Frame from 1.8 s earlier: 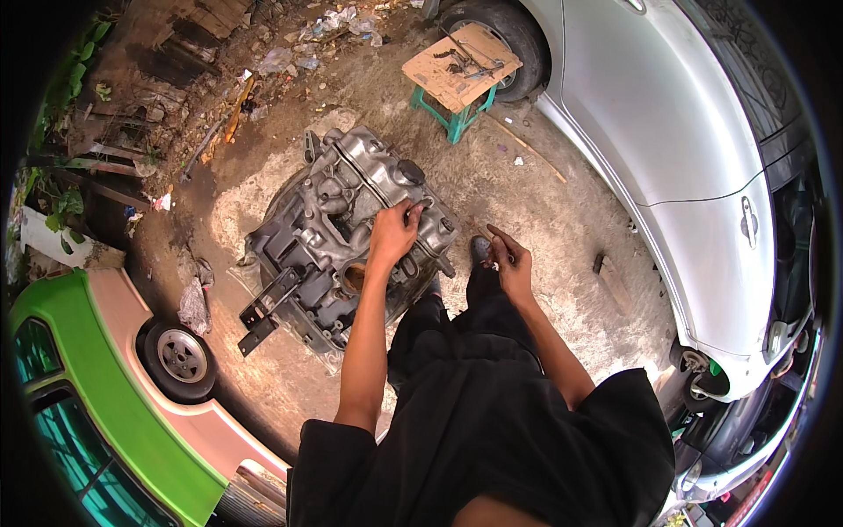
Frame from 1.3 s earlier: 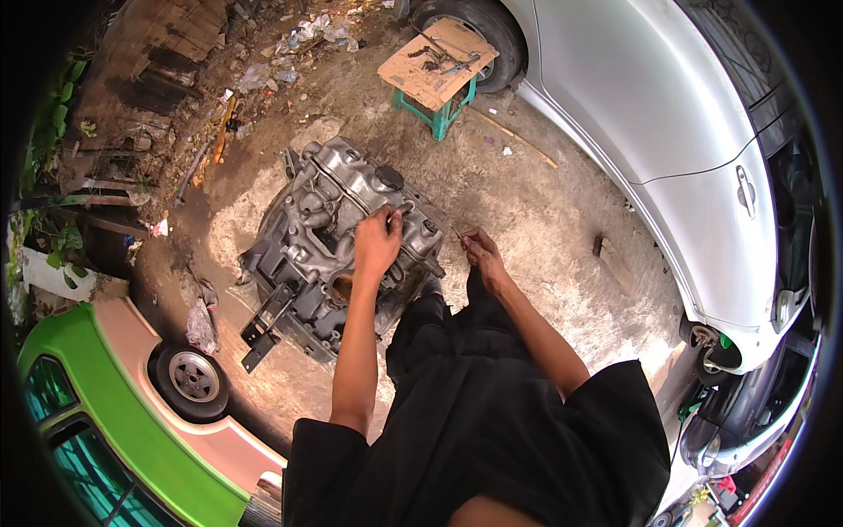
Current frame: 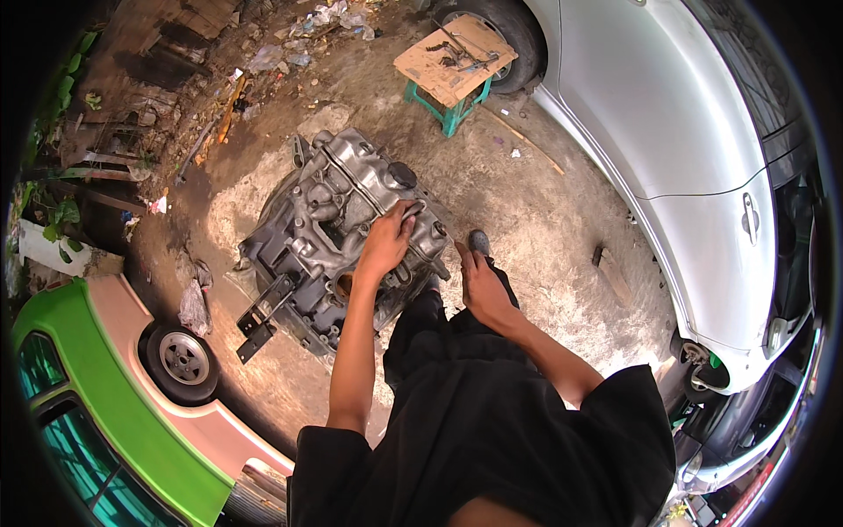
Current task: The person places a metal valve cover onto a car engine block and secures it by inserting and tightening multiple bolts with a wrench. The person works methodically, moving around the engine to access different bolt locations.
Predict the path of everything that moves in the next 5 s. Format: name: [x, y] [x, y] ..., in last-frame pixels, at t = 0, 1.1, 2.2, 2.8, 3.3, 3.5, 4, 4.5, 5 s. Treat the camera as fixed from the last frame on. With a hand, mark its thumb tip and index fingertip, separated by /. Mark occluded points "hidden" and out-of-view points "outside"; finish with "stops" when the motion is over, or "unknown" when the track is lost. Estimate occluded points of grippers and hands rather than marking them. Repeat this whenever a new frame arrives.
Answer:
small metal wrench: hidden [484, 275] [484, 275] [485, 283] [495, 282] [506, 276] [491, 258] [452, 223] [446, 229]
left hand: [413, 218]/[412, 203] [408, 232]/[401, 208] [500, 307]/[504, 298] [494, 305]/[499, 300] [509, 289]/[513, 283] [518, 284]/[523, 277] [474, 289]/[474, 282] [417, 249]/[419, 241] [403, 212]/[397, 205]
right hand: [463, 270]/[460, 254] [517, 241]/[512, 231] [527, 300]/[526, 296] [500, 290]/[504, 281] [517, 290]/[516, 281] [532, 284]/[531, 276] [524, 280]/[518, 277] [470, 239]/[467, 233] [461, 233]/[461, 234]

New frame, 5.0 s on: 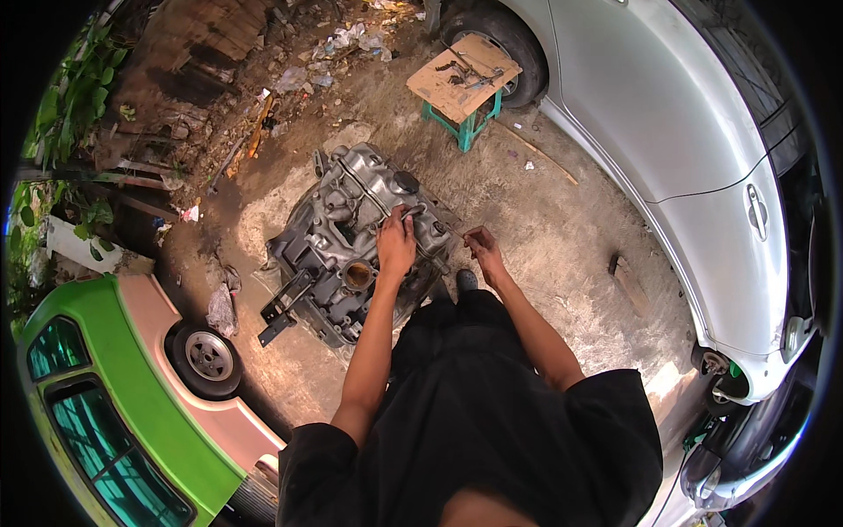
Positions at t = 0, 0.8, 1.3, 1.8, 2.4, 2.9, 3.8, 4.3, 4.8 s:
small metal wrench: [458, 237] [455, 239] [462, 243] [465, 230] [468, 216] [474, 270] [476, 243] stops
right hand: [466, 237]/[465, 238] [461, 240]/[462, 239] [462, 246]/[461, 242] [435, 251]/[435, 239] [461, 195]/[461, 204] [456, 261]/[458, 265] [470, 242]/[475, 244] stops

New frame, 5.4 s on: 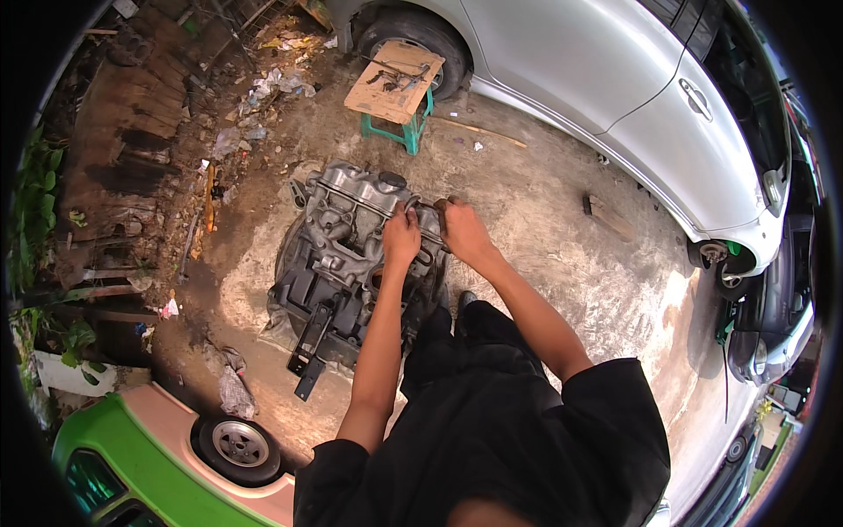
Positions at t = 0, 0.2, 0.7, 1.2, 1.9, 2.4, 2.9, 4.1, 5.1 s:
small metal wrench: [428, 206] [454, 201] [463, 217] [462, 214] [461, 215] [461, 214] [458, 215] [449, 216] [409, 202]
right hand: [450, 223]/[440, 208] [469, 210]/[464, 203] [469, 223]/[464, 216] [467, 220]/[461, 214] [470, 223]/[465, 217] [468, 222]/[463, 216] [473, 227]/[464, 215] [465, 220]/[458, 216] [432, 206]/[428, 203]

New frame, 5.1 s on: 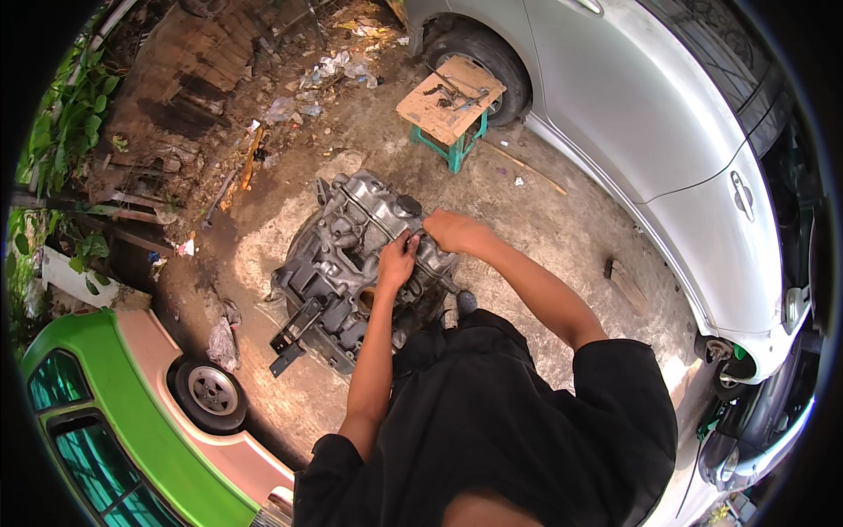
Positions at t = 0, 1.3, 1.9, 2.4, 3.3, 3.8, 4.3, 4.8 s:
small metal wrench: [420, 231] [489, 260] [421, 220] [470, 242] [458, 248] [449, 243] [444, 234] [458, 256]
right hand: [440, 240]/[438, 236] [479, 262]/[485, 259] [419, 228]/[424, 223] [477, 229]/[480, 233] [456, 249]/[459, 246] [447, 249]/[450, 243] [443, 240]/[442, 230] [456, 257]/[459, 256]

